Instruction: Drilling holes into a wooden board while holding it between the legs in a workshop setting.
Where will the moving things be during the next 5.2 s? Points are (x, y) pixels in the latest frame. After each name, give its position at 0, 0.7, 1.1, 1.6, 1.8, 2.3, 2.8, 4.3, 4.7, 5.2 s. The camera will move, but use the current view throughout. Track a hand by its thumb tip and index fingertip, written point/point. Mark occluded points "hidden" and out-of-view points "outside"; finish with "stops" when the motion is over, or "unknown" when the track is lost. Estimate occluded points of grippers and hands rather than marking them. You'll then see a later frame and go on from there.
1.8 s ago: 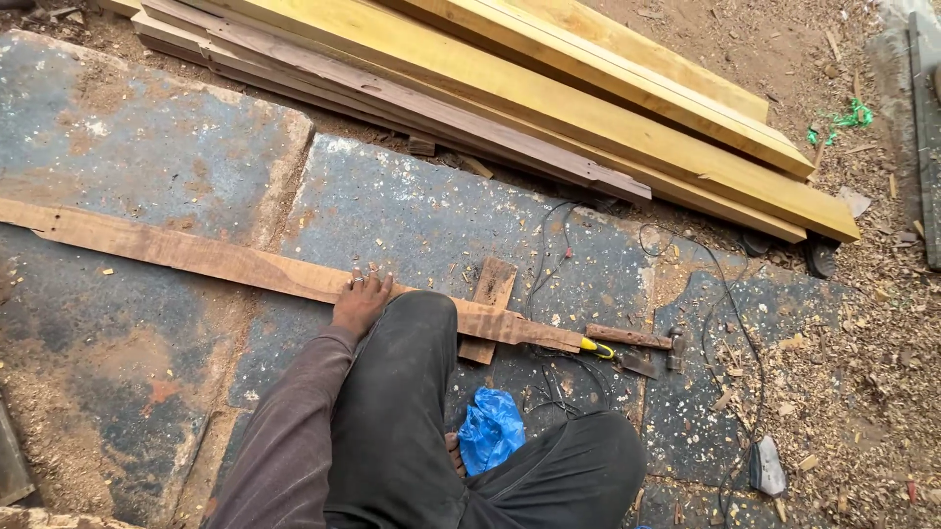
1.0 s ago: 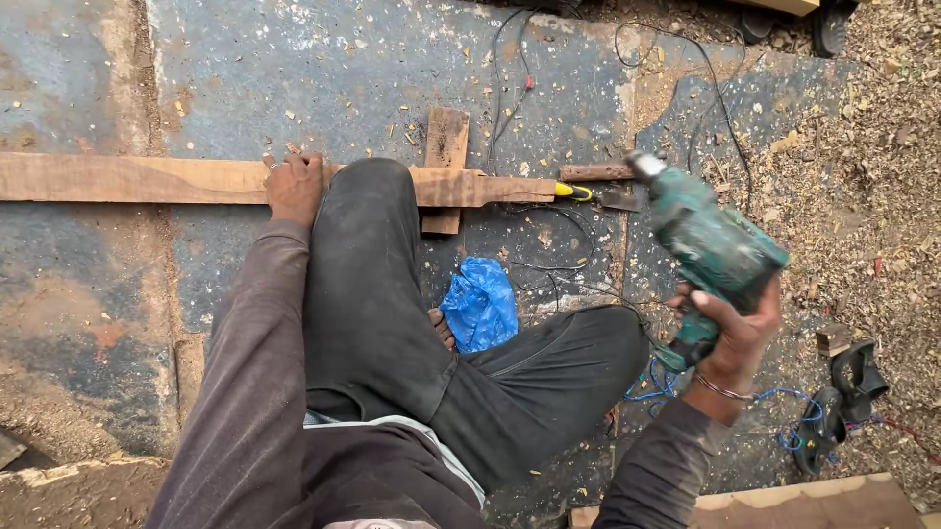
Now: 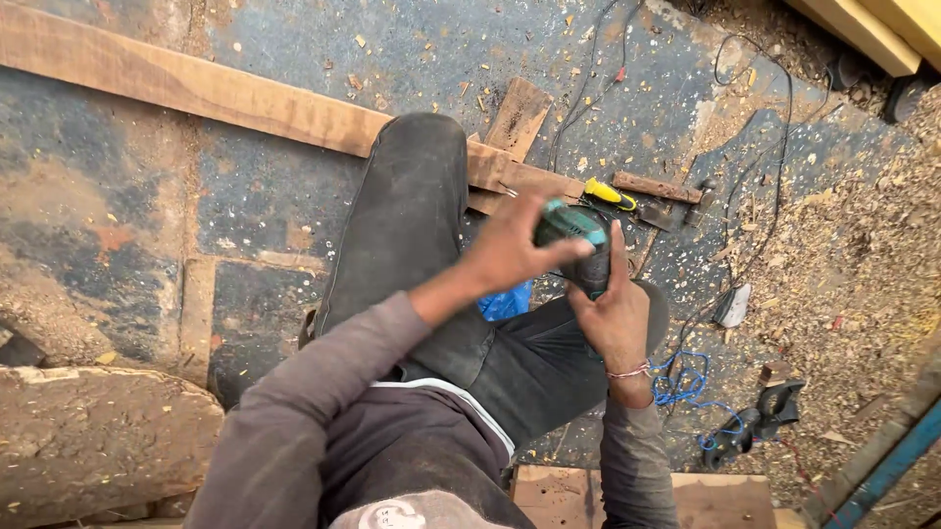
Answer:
teal electric drill: (576, 240) (560, 261) (563, 261) (566, 258) (564, 256) (562, 255) (565, 256) (559, 266) (558, 267) (547, 275)
left hand: (580, 246)/(558, 186) (597, 280)/(584, 252) (598, 280)/(586, 252) (599, 278)/(589, 247) (598, 276)/(587, 247) (597, 275)/(585, 246) (599, 275)/(590, 245) (593, 285)/(566, 233) (587, 287)/(565, 240) (573, 296)/(554, 255)
right hand: (570, 288)/(619, 226) (547, 318)/(562, 284) (550, 317)/(563, 285) (551, 314)/(568, 280) (552, 313)/(567, 279) (547, 315)/(563, 280) (551, 315)/(564, 280) (542, 322)/(579, 258) (548, 326)/(578, 262) (551, 334)/(572, 259)

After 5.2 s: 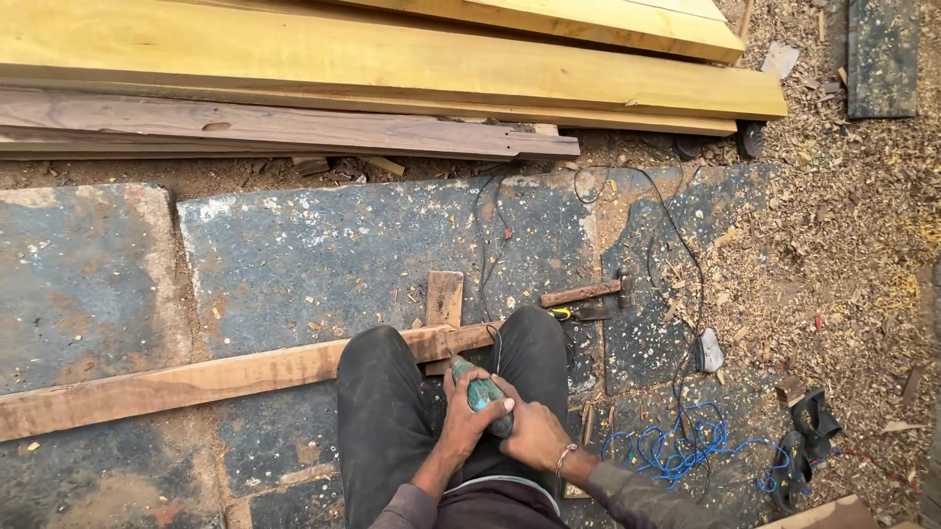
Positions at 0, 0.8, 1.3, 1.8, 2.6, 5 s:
teal electric drill: (484, 397) (480, 421) (474, 413) (474, 421) (475, 438) (478, 381)
left hand: (508, 406)/(485, 377) (512, 442)/(481, 401) (502, 430)/(474, 392) (502, 441)/(473, 399) (485, 421)/(480, 407) (509, 413)/(509, 392)
right hand: (507, 445)/(500, 374) (513, 471)/(495, 397) (507, 459)/(489, 390) (505, 469)/(489, 396) (493, 475)/(486, 420) (500, 373)/(504, 367)

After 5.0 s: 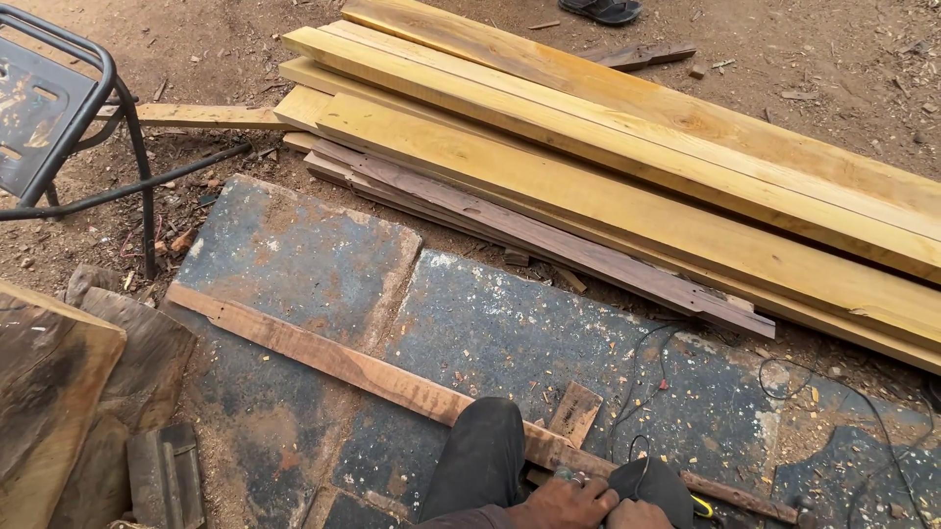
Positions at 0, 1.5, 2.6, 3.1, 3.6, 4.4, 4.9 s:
teal electric drill: (588, 492) (597, 489) (596, 507) (594, 520) (598, 523) outside outside
left hand: (602, 515)/(610, 495) outside/(612, 477) outside/(610, 491) outside/(612, 508) outside/(611, 507) outside outside/(608, 521)
right hand: (618, 521)/(625, 520) outside/(633, 524) outside outside outside outside outside

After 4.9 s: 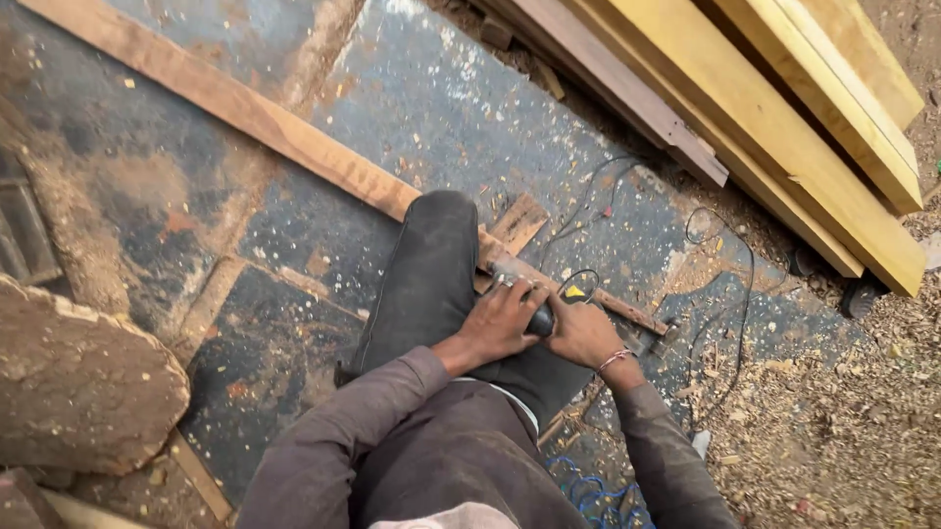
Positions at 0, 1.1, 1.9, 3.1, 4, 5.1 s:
teal electric drill: (535, 310) (528, 272) (528, 268) (525, 274) (523, 243) (496, 248)
left hand: (539, 340)/(547, 287) (556, 331)/(575, 294) (549, 315)/(569, 276) (552, 276)/(544, 275) (562, 258)/(508, 225) (519, 256)/(527, 246)
right hand: (554, 330)/(553, 295) (547, 333)/(563, 280) (550, 320)/(562, 269) (517, 314)/(548, 278) (506, 284)/(542, 249) unknown

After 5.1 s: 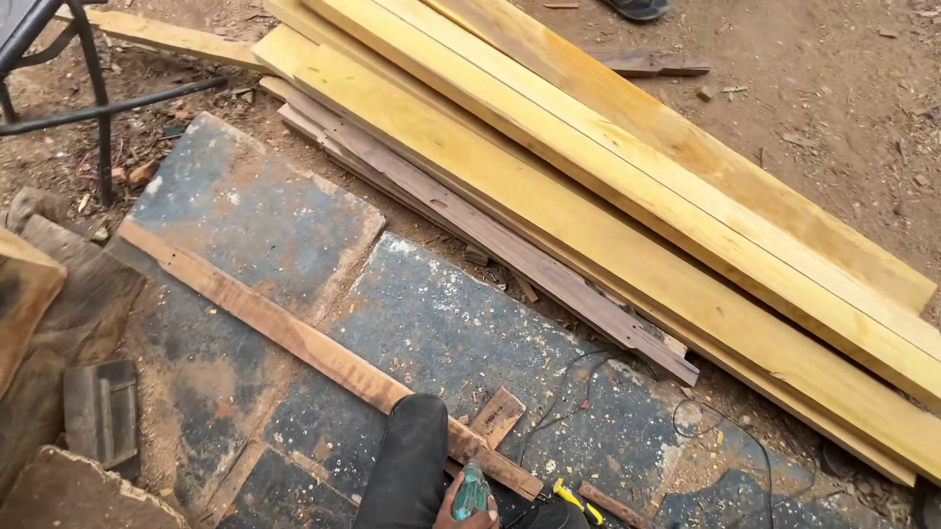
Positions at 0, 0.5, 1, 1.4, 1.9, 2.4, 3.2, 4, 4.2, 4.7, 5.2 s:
teal electric drill: (470, 495) (470, 498) (472, 476) (484, 442) (482, 448) (482, 442) (489, 431) stops

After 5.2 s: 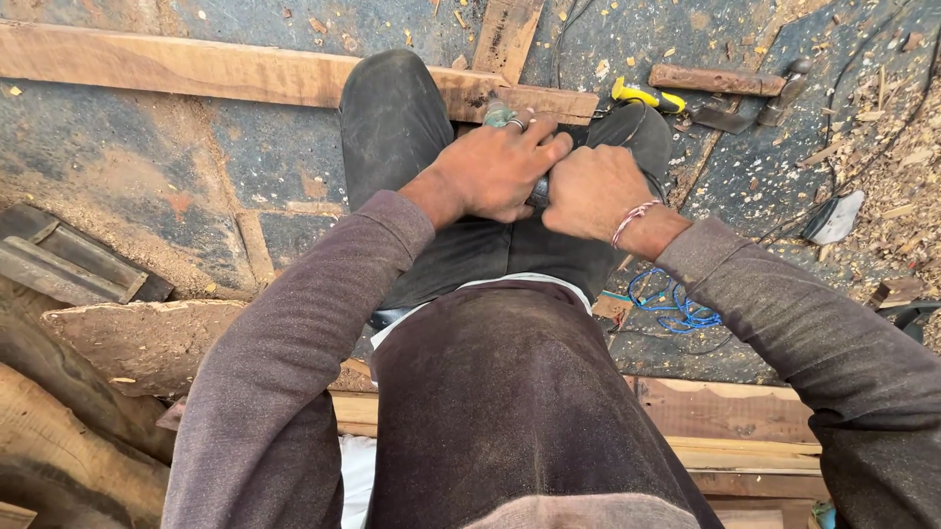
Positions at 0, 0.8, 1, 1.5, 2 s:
left hand: (523, 209)/(562, 140) (531, 212)/(556, 132) (533, 211)/(556, 130) (532, 209)/(552, 127) (533, 211)/(548, 125)

